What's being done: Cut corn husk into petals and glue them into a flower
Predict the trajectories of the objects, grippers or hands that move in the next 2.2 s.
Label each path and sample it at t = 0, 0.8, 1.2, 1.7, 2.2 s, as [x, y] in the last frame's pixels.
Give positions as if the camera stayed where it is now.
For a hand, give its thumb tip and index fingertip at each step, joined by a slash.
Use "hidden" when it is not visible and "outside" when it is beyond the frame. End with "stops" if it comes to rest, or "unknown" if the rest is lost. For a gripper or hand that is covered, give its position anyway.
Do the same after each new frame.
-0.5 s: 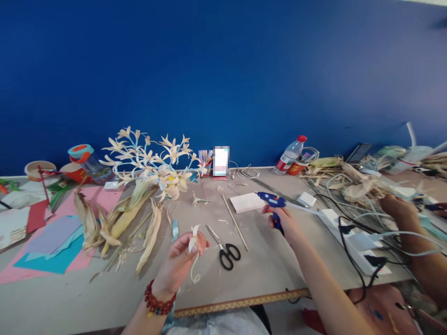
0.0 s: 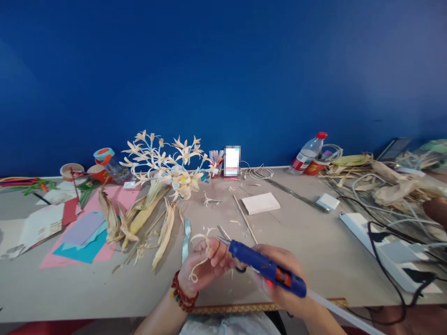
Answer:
blue hot glue gun: [265, 267] [255, 267] [256, 268] stops
right hand: [252, 274]/[250, 272] [250, 275]/[255, 278] [251, 276]/[258, 280] stops

